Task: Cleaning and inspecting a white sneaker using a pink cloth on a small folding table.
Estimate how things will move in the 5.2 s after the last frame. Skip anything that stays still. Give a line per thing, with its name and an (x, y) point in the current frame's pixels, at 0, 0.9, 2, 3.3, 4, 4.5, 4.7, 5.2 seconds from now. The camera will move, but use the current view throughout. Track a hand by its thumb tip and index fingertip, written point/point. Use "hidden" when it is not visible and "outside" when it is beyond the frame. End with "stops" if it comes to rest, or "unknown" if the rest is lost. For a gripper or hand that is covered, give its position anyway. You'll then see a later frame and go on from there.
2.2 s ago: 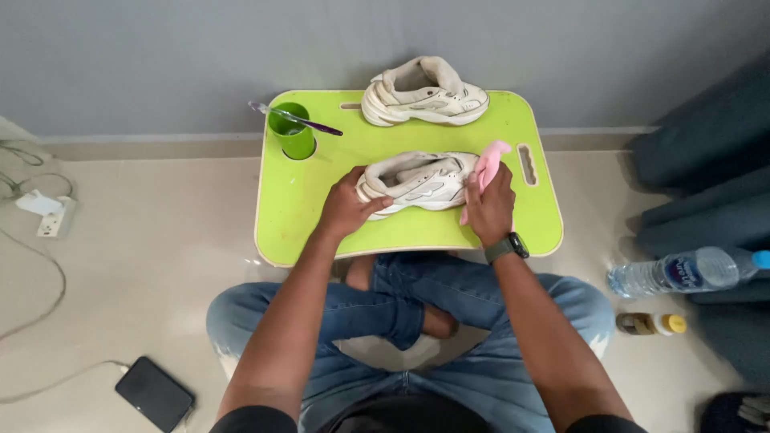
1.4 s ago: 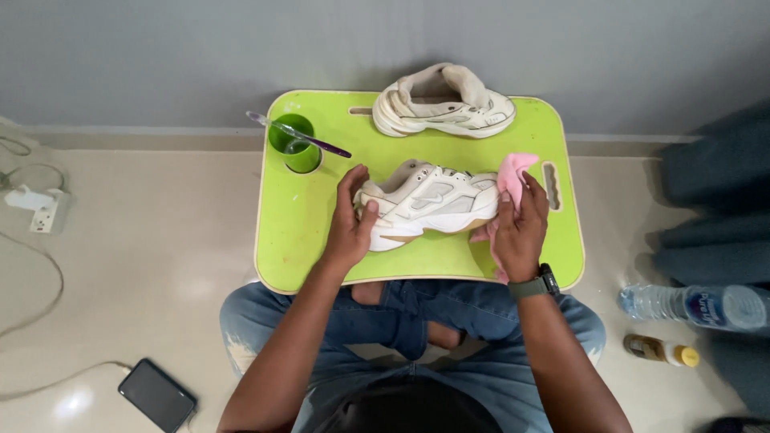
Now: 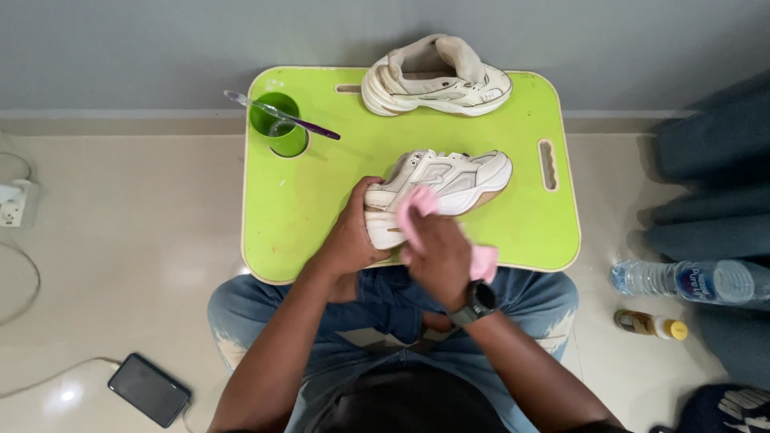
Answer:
pink cloth: (423, 214) (479, 183) (471, 216) (492, 179) (458, 190) (466, 186) (505, 172) (503, 173)
right hand: (407, 240)/(411, 213) (467, 193)/(468, 177) (418, 216)/(422, 190) (491, 194)/(489, 178) (456, 216)/(454, 189) (462, 209)/(459, 189) (500, 180)/(501, 170) (498, 180)/(503, 167)

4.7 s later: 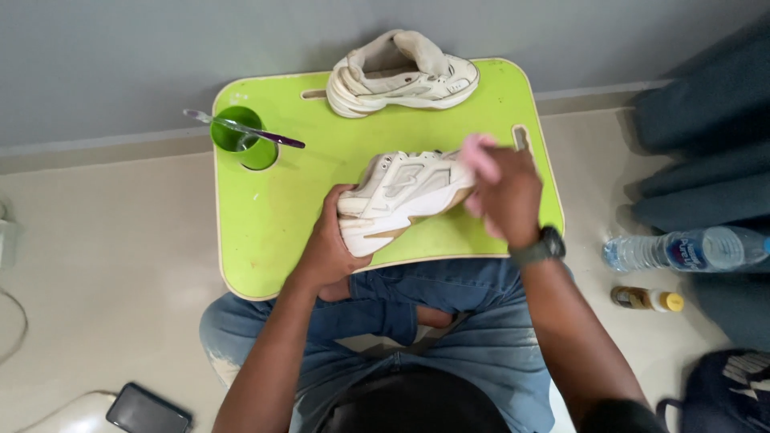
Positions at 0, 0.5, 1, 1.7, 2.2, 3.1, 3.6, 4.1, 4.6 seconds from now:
pink cloth: (479, 161) (478, 162) (481, 156) (434, 192) (446, 185) (449, 184) (459, 174) (480, 159) (474, 166)
right hand: (475, 170)/(475, 160) (473, 170)/(477, 156) (477, 160)/(476, 148) (432, 215)/(421, 199) (437, 214)/(439, 186) (438, 215)/(447, 190) (445, 195)/(453, 179) (479, 170)/(479, 153) (462, 186)/(470, 165)

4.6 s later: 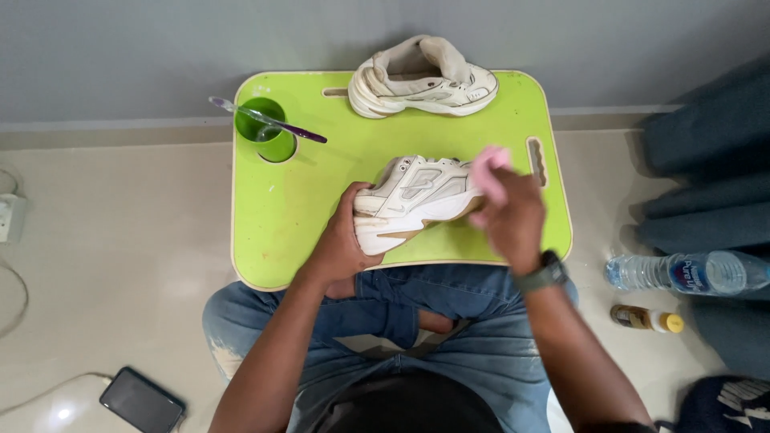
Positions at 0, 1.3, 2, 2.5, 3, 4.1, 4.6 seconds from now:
pink cloth: (488, 174) (462, 187) (488, 180) (497, 167) (466, 182) (503, 167) (489, 169)
right hand: (476, 193)/(485, 172) (451, 216)/(455, 192) (472, 200)/(489, 183) (466, 194)/(479, 176) (455, 215)/(458, 182) (503, 168)/(504, 156) (488, 178)/(487, 160)

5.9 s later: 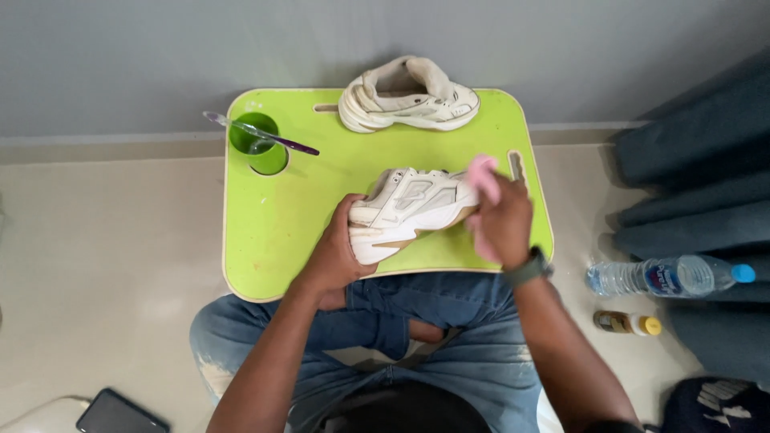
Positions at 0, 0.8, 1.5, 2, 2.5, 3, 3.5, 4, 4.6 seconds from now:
pink cloth: (484, 183) (489, 179) (462, 192) (489, 180) (486, 177) (478, 186) (443, 209) (441, 219) (484, 184)
right hand: (477, 186)/(476, 175) (488, 180)/(484, 174) (461, 206)/(462, 188) (490, 186)/(491, 173) (486, 188)/(488, 171) (463, 213)/(478, 186) (431, 235)/(442, 208) (428, 248)/(430, 222) (478, 201)/(488, 180)

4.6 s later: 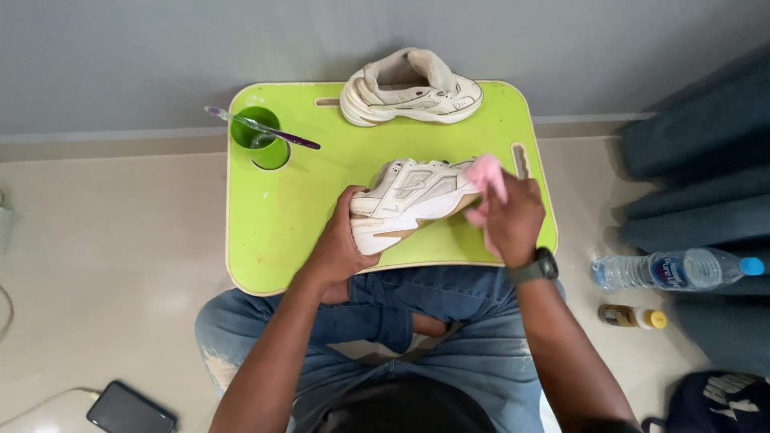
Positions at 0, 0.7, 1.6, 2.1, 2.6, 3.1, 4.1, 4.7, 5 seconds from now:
pink cloth: (486, 179) (405, 234) (402, 196) (373, 228) (371, 251) (404, 227) (521, 190) (471, 178) (476, 161)
right hand: (481, 196)/(490, 175) (396, 268)/(393, 225) (402, 221)/(392, 197) (384, 250)/(364, 227) (370, 274)/(355, 252) (396, 247)/(391, 221) (553, 158)/(539, 160) (456, 202)/(448, 175) (486, 169)/(488, 151)

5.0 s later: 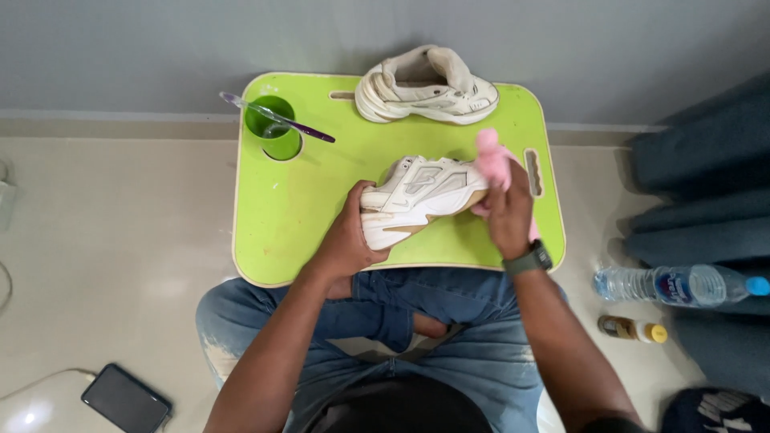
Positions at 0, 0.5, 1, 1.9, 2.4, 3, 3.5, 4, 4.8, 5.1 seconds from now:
pink cloth: (492, 164) (487, 162) (488, 171) (625, 113) (477, 171) (483, 170) (483, 173) (481, 184) (483, 195) (475, 190)
right hand: (502, 173)/(505, 154) (492, 178)/(489, 158) (497, 170)/(495, 153) (658, 81)/(695, 62) (481, 199)/(474, 159) (484, 169)/(482, 161) (491, 165)/(488, 157) (486, 158)/(484, 150) (485, 154)/(476, 163) (442, 195)/(451, 184)

